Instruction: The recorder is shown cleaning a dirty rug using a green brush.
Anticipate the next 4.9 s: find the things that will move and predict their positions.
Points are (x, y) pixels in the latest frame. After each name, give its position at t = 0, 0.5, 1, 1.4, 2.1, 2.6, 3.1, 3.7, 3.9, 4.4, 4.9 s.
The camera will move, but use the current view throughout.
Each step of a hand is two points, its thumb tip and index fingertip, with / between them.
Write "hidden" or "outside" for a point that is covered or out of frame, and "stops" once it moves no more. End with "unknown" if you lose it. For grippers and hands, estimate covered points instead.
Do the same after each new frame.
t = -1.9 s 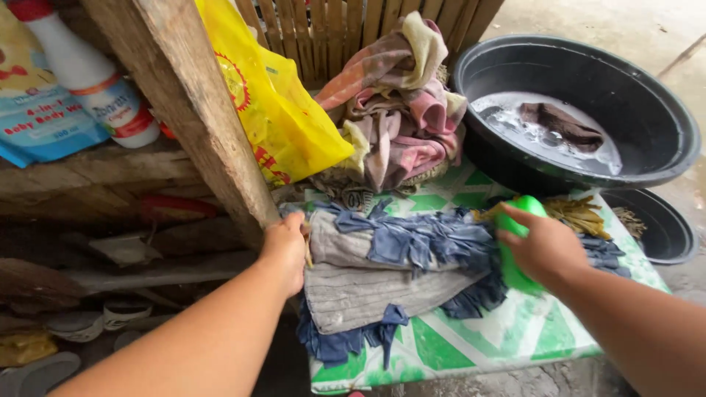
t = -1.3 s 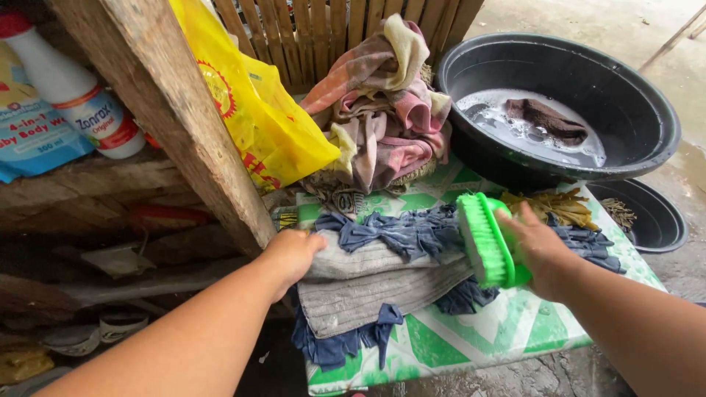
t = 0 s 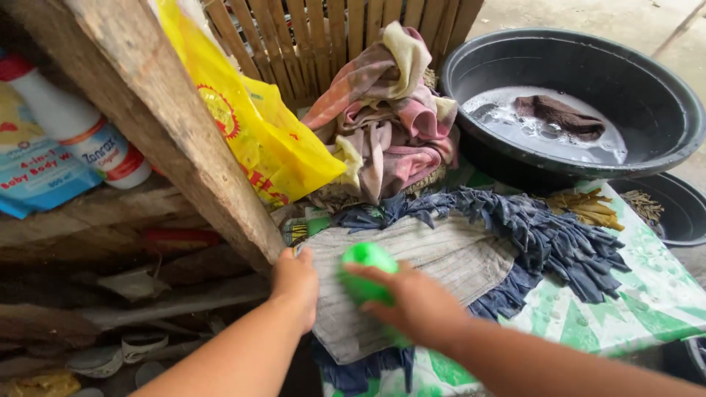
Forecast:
blue and yellow shaggy rag rug: (447, 259) (450, 251) (429, 264) (426, 243) (459, 260) (466, 213) (409, 289) (406, 282) (424, 281) (414, 286) (414, 283)
green scrub brush: (371, 273) (397, 272) (427, 262) (541, 255) (606, 248) (643, 153) (407, 241) (444, 265) (556, 256) (541, 258) (543, 261)
left hand: (305, 249)/(302, 249) (309, 244)/(313, 245) (307, 231)/(309, 233) (450, 256)/(448, 255) (483, 234)/(482, 236) (489, 124)/(516, 140) (383, 266)/(384, 263) (367, 280)/(358, 251) (369, 281)/(361, 255) (363, 283)/(352, 253) (365, 279)/(350, 248)
right hand: (374, 306)/(356, 264) (394, 305)/(374, 263) (420, 292)/(404, 255) (531, 245)/(514, 238) (550, 289)/(537, 228) (573, 196)/(570, 184) (399, 284)/(381, 233) (425, 272)/(411, 241) (529, 248)/(525, 220) (516, 256)/(509, 227) (511, 257)/(506, 229)

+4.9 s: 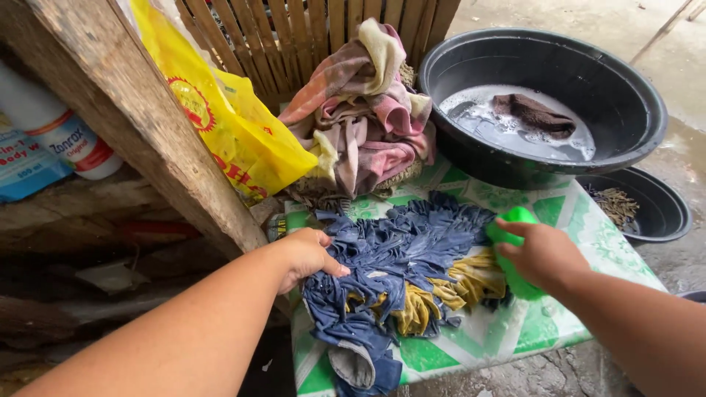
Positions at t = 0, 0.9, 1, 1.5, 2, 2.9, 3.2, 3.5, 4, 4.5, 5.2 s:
blue and yellow shaggy rag rug: (397, 276) (398, 278) (392, 284) (386, 280) (387, 280) (407, 259) (392, 273) (392, 273) (399, 276) (385, 285) (370, 292)
green scrub brush: (520, 251) (519, 236) (437, 234) (467, 243) (478, 244) (671, 243) (655, 245) (570, 234) (564, 256) (486, 217) (380, 272)
left hand: (346, 272)/(333, 242) (368, 283)/(354, 267) (354, 299)/(346, 287) (339, 290)/(322, 262) (336, 289)/(321, 259) (439, 239)/(414, 220) (446, 218)/(433, 206) (423, 183)/(406, 181) (439, 239)/(424, 234) (382, 246)/(377, 242) (326, 246)/(324, 240)
right hand: (489, 248)/(485, 220) (493, 233)/(496, 197) (409, 250)/(400, 217) (446, 247)/(442, 218) (457, 245)/(453, 212) (648, 235)/(627, 217) (637, 241)/(613, 224) (552, 235)/(531, 225) (547, 256)/(525, 246) (466, 228)/(459, 195) (368, 284)/(352, 245)

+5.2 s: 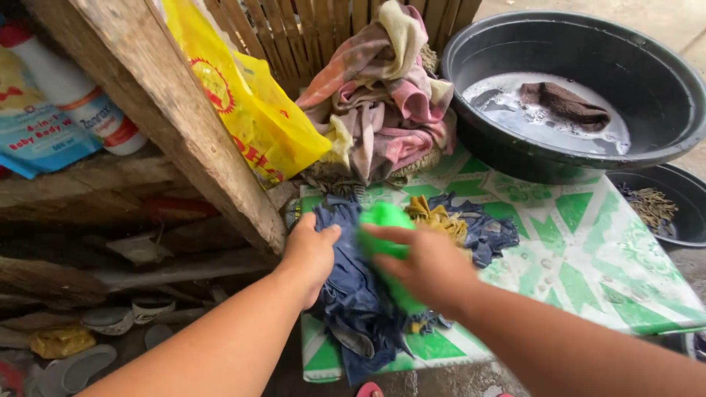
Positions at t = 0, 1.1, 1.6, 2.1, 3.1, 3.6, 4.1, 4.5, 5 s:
blue and yellow shaggy rag rug: (381, 276) (384, 270) (380, 254) (396, 197) (384, 256) (386, 245) (402, 241) (388, 246) (390, 241)
green scrub brush: (393, 254) (375, 231) (461, 230) (581, 158) (452, 212) (474, 212) (524, 231) (412, 251) (442, 257)
left hand: (342, 225)/(340, 219) (343, 203)/(333, 207) (358, 216)/(351, 218) (371, 108)/(386, 117) (321, 218)/(323, 226) (325, 212)/(321, 218) (374, 236)/(369, 243) (320, 217)/(328, 217) (331, 220)/(338, 227)
right hand: (380, 264)/(367, 225) (368, 244)/(361, 203) (463, 228)/(452, 227) (570, 139)/(549, 152) (431, 225)/(430, 196) (447, 223)/(451, 190) (506, 225)/(520, 197) (401, 275)/(386, 234) (422, 268)/(417, 237)

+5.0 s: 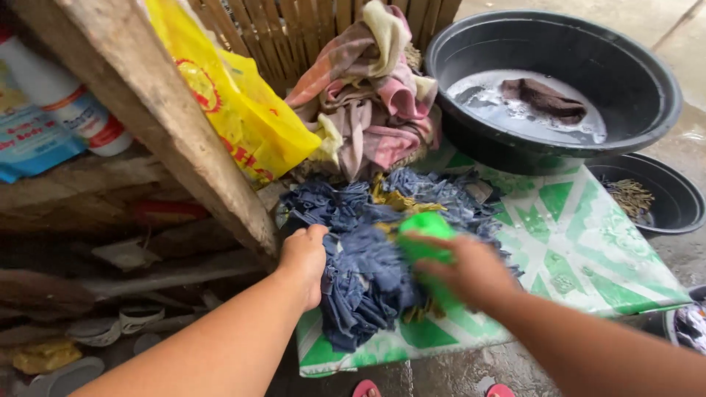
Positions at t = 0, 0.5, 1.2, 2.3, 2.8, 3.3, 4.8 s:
blue and yellow shaggy rag rug: (381, 243) (404, 224) (384, 227) (384, 219) (386, 220) (386, 219) (362, 224)
green scrub brush: (432, 256) (521, 213) (350, 218) (343, 239) (357, 233) (358, 239) (393, 219)
left hand: (321, 224)/(329, 231) (362, 176)/(371, 169) (328, 235)/(316, 247) (315, 238)/(318, 230) (322, 239)/(321, 234) (320, 237)/(319, 233) (340, 244)/(338, 245)
right hand: (414, 268)/(407, 238) (531, 213)/(516, 214) (350, 259)/(338, 204) (349, 266)/(331, 221) (359, 258)/(347, 210) (355, 273)/(334, 232) (382, 251)/(369, 208)

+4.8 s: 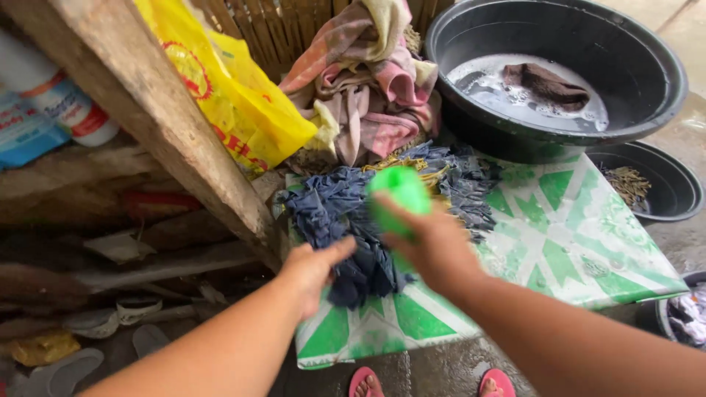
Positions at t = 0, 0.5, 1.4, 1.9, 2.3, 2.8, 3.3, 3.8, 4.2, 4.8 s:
blue and yellow shaggy rag rug: (370, 215) (377, 222) (433, 185) (475, 118) (485, 69) (524, 126) (514, 116) (491, 136) (494, 128) outside
green scrub brush: (402, 210) (391, 230) (550, 208) (539, 222) stops
left hand: (347, 235)/(344, 236) (342, 254)/(344, 251) (521, 154)/(515, 157) (382, 109)/(419, 151) (410, 103)/(444, 92) (451, 92)/(517, 92) (404, 124)/(485, 180) (405, 90)/(432, 91) (423, 80)/(443, 82) (676, 50)/(699, 79)
right hand: (389, 242)/(377, 198) (381, 262)/(364, 220) (460, 257)/(467, 194) (552, 55)/(509, 68) (552, 11)/(503, 30) (522, 129)/(493, 135) (511, 151)/(483, 155) (510, 178)/(483, 182) (502, 202)/(476, 204) outside/(679, 109)

